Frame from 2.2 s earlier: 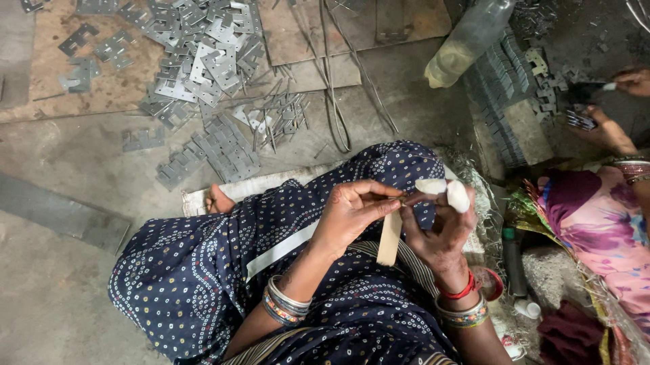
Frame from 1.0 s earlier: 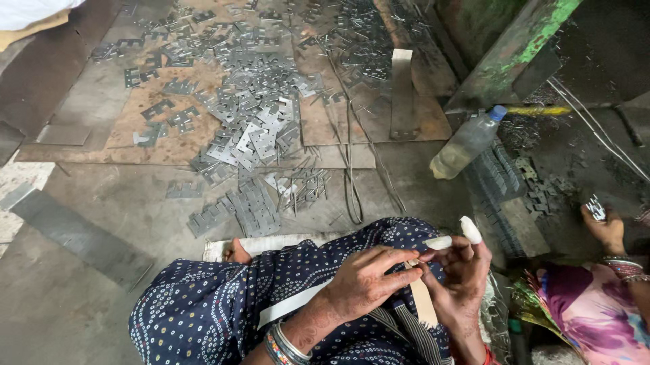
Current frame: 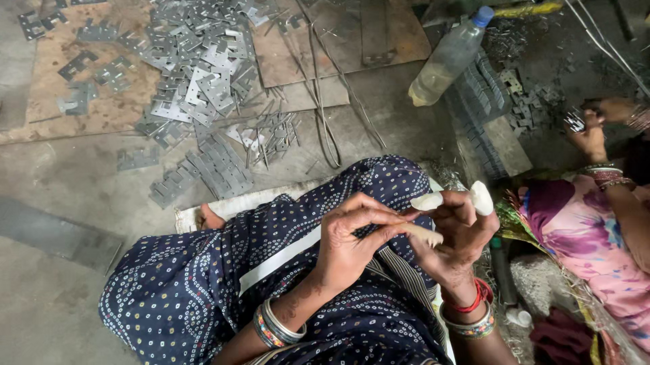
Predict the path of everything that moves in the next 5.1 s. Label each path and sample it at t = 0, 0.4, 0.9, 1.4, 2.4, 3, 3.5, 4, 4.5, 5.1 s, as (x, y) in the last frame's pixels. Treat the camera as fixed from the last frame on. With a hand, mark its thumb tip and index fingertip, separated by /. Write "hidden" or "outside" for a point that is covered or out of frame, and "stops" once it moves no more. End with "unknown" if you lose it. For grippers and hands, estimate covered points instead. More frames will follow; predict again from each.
beige tape strip: (420, 233) (415, 214) (420, 227) (404, 248) (405, 235) (399, 221) (403, 239) (400, 246) (409, 251) (392, 234)
left hand: (402, 228)/(404, 218) (407, 232)/(397, 228) (412, 239)/(398, 237) (399, 241)/(417, 243) (406, 265)/(400, 255) (397, 257)/(408, 243) (398, 238)/(400, 232) (401, 240)/(394, 241) (396, 239)/(398, 235) (383, 235)/(383, 220)
right hand: (406, 226)/(479, 193) (406, 232)/(500, 186) (409, 239)/(515, 269) (402, 239)/(482, 190) (414, 219)/(455, 195) (406, 218)/(428, 190) (404, 240)/(425, 201) (408, 245)/(433, 201) (406, 249)/(425, 228) (393, 230)/(400, 228)

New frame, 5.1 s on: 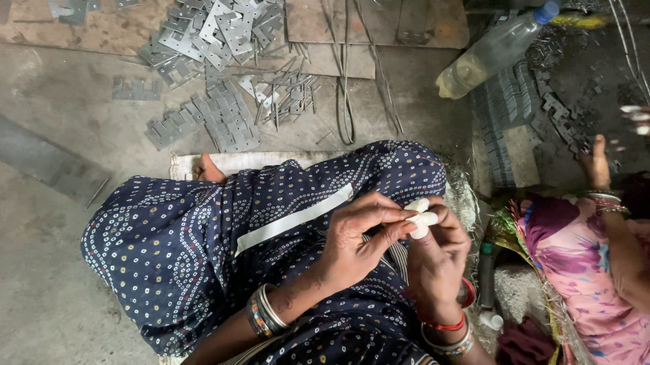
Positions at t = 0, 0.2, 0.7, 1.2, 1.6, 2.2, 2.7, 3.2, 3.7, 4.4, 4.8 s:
beige tape strip: (417, 230) (407, 229) (409, 228) (413, 234) (383, 249) (393, 198) (388, 197) (357, 199) (346, 215) (355, 220) hidden
white tape strip: (297, 219) (297, 219) (297, 219) (297, 219) (297, 219) (293, 221) (308, 212) (326, 205) (322, 224) (335, 229) (345, 231)
left hand: (411, 230)/(413, 215) (396, 221)/(401, 216) (393, 230)/(410, 212) (395, 229)/(405, 221) (374, 245)/(374, 237) (354, 194)/(349, 191) (321, 182)/(319, 181) (335, 179)/(329, 171) (344, 197)/(343, 178) (353, 207)/(351, 179) (362, 209)/(354, 186)
right hand: (417, 226)/(426, 226) (405, 225)/(414, 225) (413, 223)/(411, 215) (412, 224)/(423, 228) (383, 254)/(384, 249) (395, 199)/(401, 194) (389, 196)/(403, 198) (362, 199)/(377, 204) (350, 213)/(367, 206) (353, 221)/(371, 209) (364, 219)/(390, 206)

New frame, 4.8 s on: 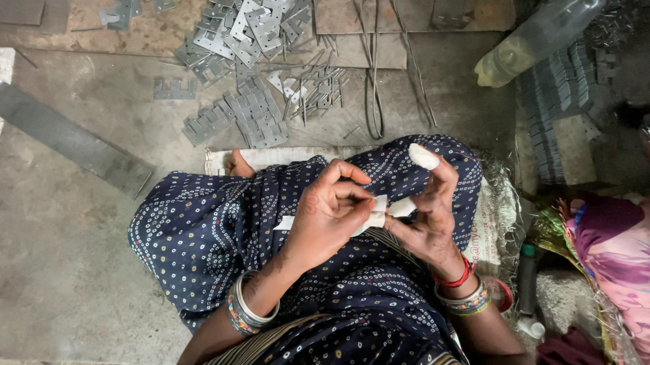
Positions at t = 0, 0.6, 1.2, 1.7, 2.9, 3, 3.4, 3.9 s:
white tape strip: (357, 228) (357, 230) (387, 209) (386, 237) (403, 233) (403, 231) (403, 241) (395, 207)
left hand: (374, 206)/(366, 182) (388, 229)/(398, 213) (391, 220)/(388, 178) (394, 223)/(387, 169) (391, 230)/(393, 223) (397, 230)/(392, 223) (389, 223)/(385, 224) (375, 242)/(372, 177)
right hand: (377, 216)/(403, 203) (383, 212)/(413, 196) (394, 207)/(409, 204) (400, 207)/(416, 203) (392, 222)/(429, 206) (389, 223)/(431, 202) (382, 235)/(434, 206) (421, 205)/(447, 185)

